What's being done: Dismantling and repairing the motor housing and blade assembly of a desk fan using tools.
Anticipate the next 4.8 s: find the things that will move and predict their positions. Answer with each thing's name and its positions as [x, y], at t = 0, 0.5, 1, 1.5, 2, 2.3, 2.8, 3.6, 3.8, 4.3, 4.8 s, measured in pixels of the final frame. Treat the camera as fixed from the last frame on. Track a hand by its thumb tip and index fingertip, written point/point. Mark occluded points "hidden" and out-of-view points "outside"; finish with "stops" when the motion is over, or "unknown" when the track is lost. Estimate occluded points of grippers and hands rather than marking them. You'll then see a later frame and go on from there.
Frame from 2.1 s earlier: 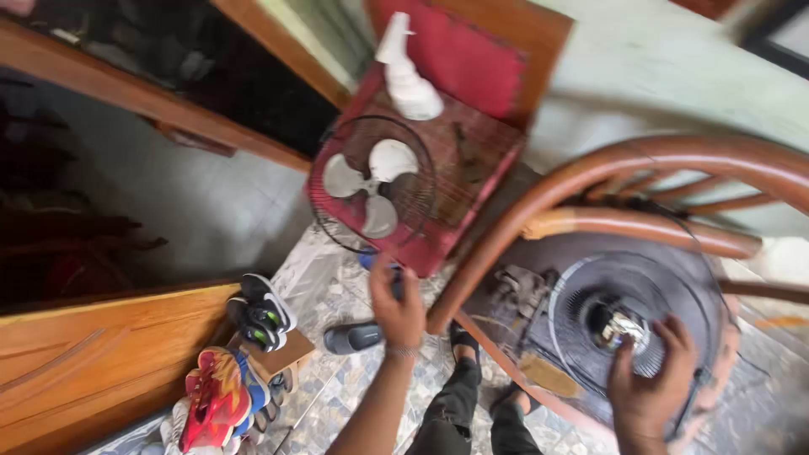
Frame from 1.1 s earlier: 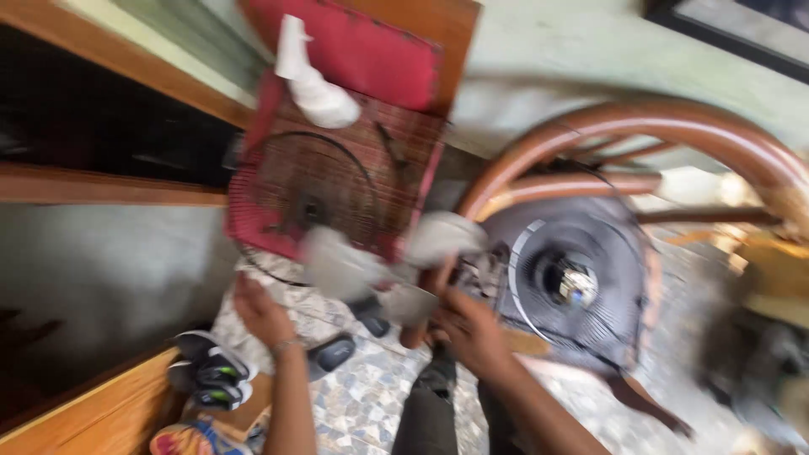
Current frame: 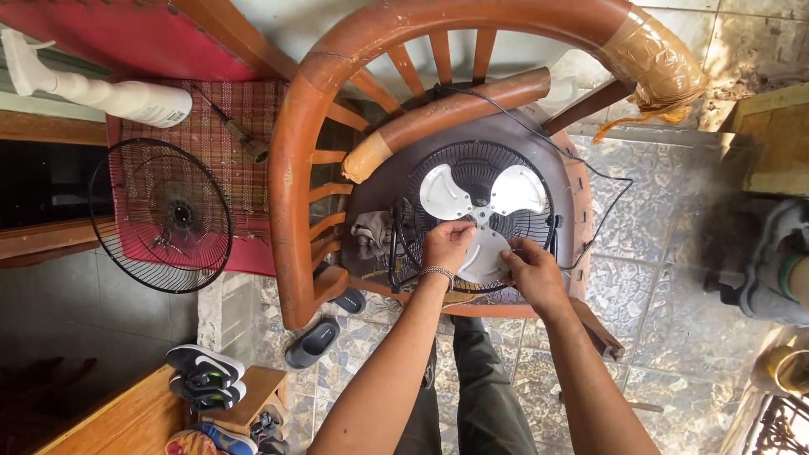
silver three-blade fan propeller: [482, 215] [480, 213] [471, 214] [474, 215] [480, 216] [473, 218] [476, 217] [483, 230] [483, 230] [486, 240] [479, 239]
left hand: [473, 229]/[473, 226] [471, 229]/[471, 225] [434, 229]/[426, 221] [466, 237]/[455, 227] [402, 294]/[379, 304] [452, 267]/[452, 272] [453, 284]/[443, 258] [434, 298]/[431, 289] [392, 239]/[380, 227] [394, 224]/[385, 209] [391, 210]/[389, 206]
right hand: [504, 252]/[502, 249] [490, 227]/[503, 207] [473, 219]/[472, 206] [469, 222]/[469, 211] [467, 231]/[476, 202] [463, 226]/[468, 204] [469, 229]/[467, 210] [546, 248]/[571, 232] [549, 249]/[561, 236] [562, 259]/[589, 236] [556, 238]/[581, 217]

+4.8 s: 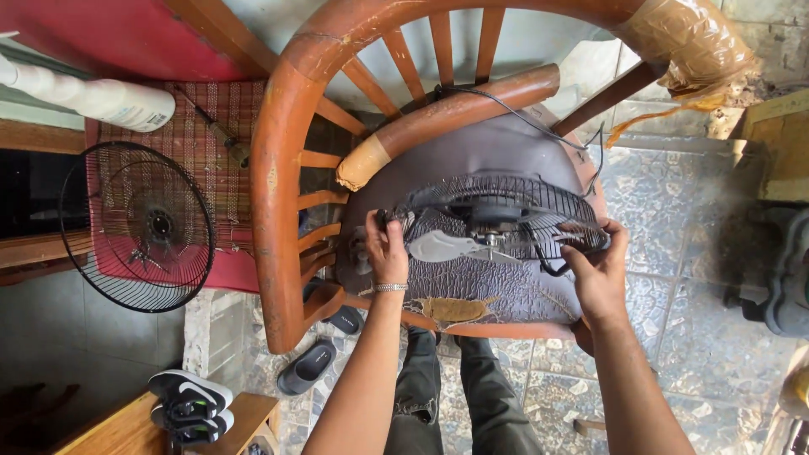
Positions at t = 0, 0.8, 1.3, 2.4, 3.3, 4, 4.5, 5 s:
black desk fan body with rear grille and stand: [493, 212] [497, 243] [502, 221] [497, 221] stops
left hand: [393, 220]/[391, 216] [403, 267]/[382, 229] [432, 216]/[426, 203] [388, 227]/[368, 209] [423, 286]/[403, 262] [374, 256]/[354, 225] [387, 257]/[377, 233] [442, 275]/[437, 259]
right hand: [570, 248]/[596, 225] [602, 275]/[621, 246] [588, 226]/[589, 206] [588, 219]/[598, 202] [517, 310]/[535, 283] [508, 342]/[524, 322] [569, 281]/[597, 248] [517, 292]/[538, 276]

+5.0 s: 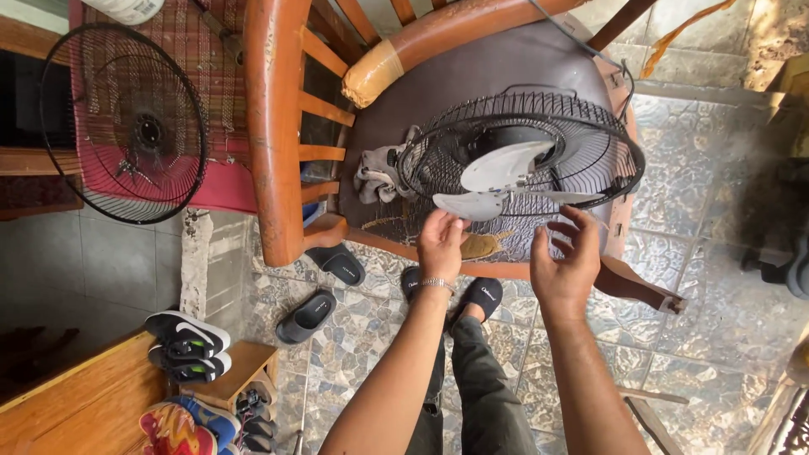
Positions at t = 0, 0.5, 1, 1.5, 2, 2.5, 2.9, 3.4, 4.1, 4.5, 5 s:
silver three-blade fan propeller: [512, 191] [506, 186] [509, 181] [512, 175] [508, 183] [528, 171] [530, 169] [529, 167] [529, 172] [533, 169] [534, 164]
black desk fan body with rear grille and stand: [521, 147] [521, 147] [521, 147] [521, 147] [521, 147] [540, 130] [551, 125] [551, 124] [546, 128] stops
left hand: [456, 222]/[451, 206] [419, 207]/[414, 186] [497, 195]/[493, 188] [493, 184]/[492, 179] [493, 194]/[490, 189] [507, 173]/[505, 164] [521, 172]/[521, 173] [516, 175]/[516, 171] [517, 176]/[517, 176] [481, 202]/[470, 182] [473, 212]/[460, 190]
right hand: [540, 228]/[566, 210] [506, 209]/[506, 207] [537, 203]/[552, 188] [542, 194]/[547, 189] [642, 162]/[685, 136] [658, 156]/[665, 118] [672, 162]/[677, 112] [670, 160]/[673, 111] [666, 159]/[667, 113] [581, 204]/[569, 157] [533, 277]/[541, 253]

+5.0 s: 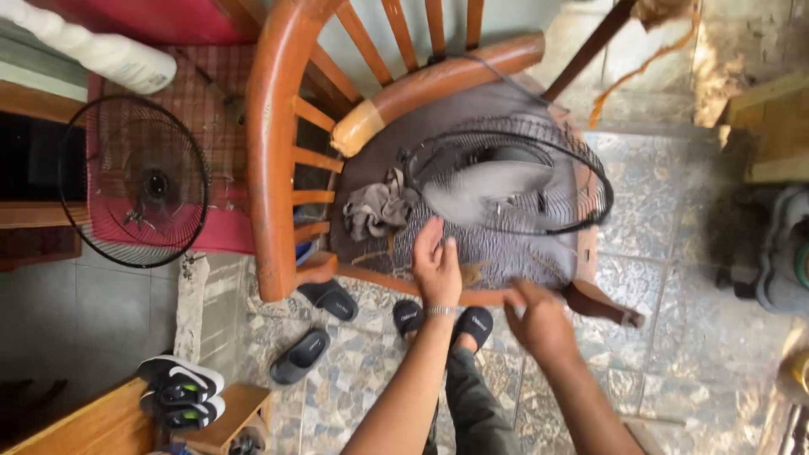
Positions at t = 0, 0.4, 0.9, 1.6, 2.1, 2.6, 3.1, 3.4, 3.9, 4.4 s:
left hand: [448, 244]/[435, 225] [447, 229]/[421, 206] [442, 224]/[424, 194] [427, 223]/[413, 198] [461, 233]/[454, 194] [454, 254]/[443, 217] [240, 304]/[217, 291] [183, 233]/[149, 227] [216, 236]/[208, 229] [206, 234]/[203, 229]
right hand: [507, 301]/[512, 278] [557, 234]/[583, 201] [519, 228]/[514, 185] [495, 283]/[499, 263] [485, 232]/[497, 213] [504, 206]/[500, 211] [293, 250]/[298, 239] [196, 153]/[200, 143] [230, 163]/[237, 152] [218, 143]/[230, 142]

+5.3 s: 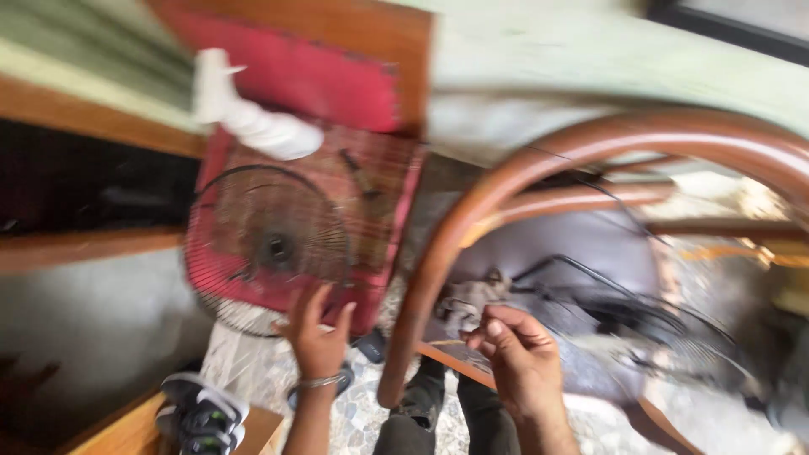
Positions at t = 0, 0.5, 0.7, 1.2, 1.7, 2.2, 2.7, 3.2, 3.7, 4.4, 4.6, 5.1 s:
silver three-blade fan propeller: [626, 354] [626, 354] [626, 354] [601, 346] [586, 349] [598, 351] [600, 352] [593, 367] [599, 371] [635, 370] [632, 377] [591, 353]
small metal hex key: [463, 335] [653, 385] [670, 390] [649, 381] [630, 372] [603, 365] [620, 374] [640, 384] [663, 396] hidden hidden hidden
left hand: [348, 304]/[327, 286] [573, 387]/[562, 360] [592, 371]/[577, 354] [584, 359]/[584, 358] [571, 356]/[544, 340] [583, 346]/[553, 324] [600, 372]/[581, 340] [589, 369]/[579, 350] [581, 363]/[579, 351] [629, 374]/[637, 368] [584, 367]/[580, 356] [557, 345]/[551, 333]
right hand: [495, 327]/[491, 312] [662, 410]/[664, 393] [667, 415]/[675, 403] [669, 404]/[681, 395] [631, 388]/[638, 379] [603, 382]/[607, 374] [731, 394]/[743, 391] [717, 443]/[743, 446] [654, 415]/[677, 407] [649, 409]/[668, 386] [661, 403]/[681, 386] [680, 389]/[694, 372]

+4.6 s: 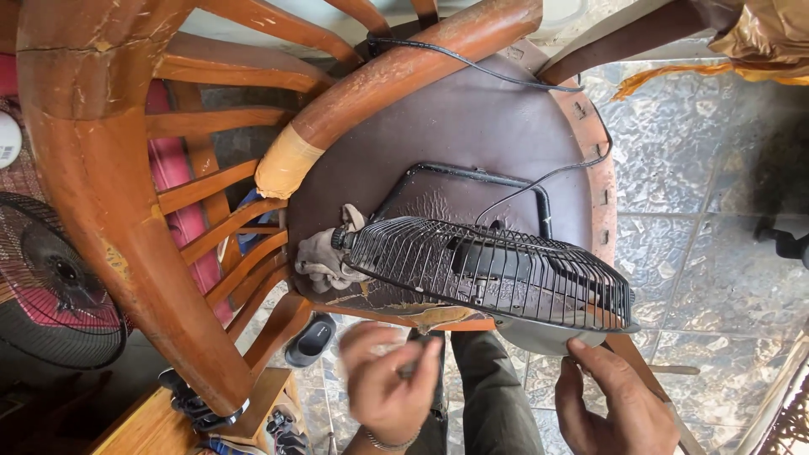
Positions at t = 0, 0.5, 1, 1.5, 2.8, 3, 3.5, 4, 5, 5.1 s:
silver three-blade fan propeller: [525, 331] [483, 297] [471, 287] [468, 282] [483, 273] [481, 273] [485, 271] [488, 271] [494, 232] [493, 232]
left hand: [437, 344]/[410, 343] [433, 301]/[423, 288] [437, 307]/[412, 278] [435, 303]/[406, 269] [477, 305]/[456, 296] [475, 306]/[455, 296] [478, 307]/[454, 292] [479, 312]/[456, 296] [490, 287]/[460, 255] [489, 284]/[460, 255]
right hand: [565, 359]/[585, 339] [540, 377]/[549, 357] [481, 359]/[473, 326] [470, 311]/[468, 293] [481, 304]/[486, 287] [478, 305]/[490, 287] [476, 313]/[487, 290] [484, 312]/[486, 292] [506, 311]/[514, 288] [505, 308]/[511, 285]

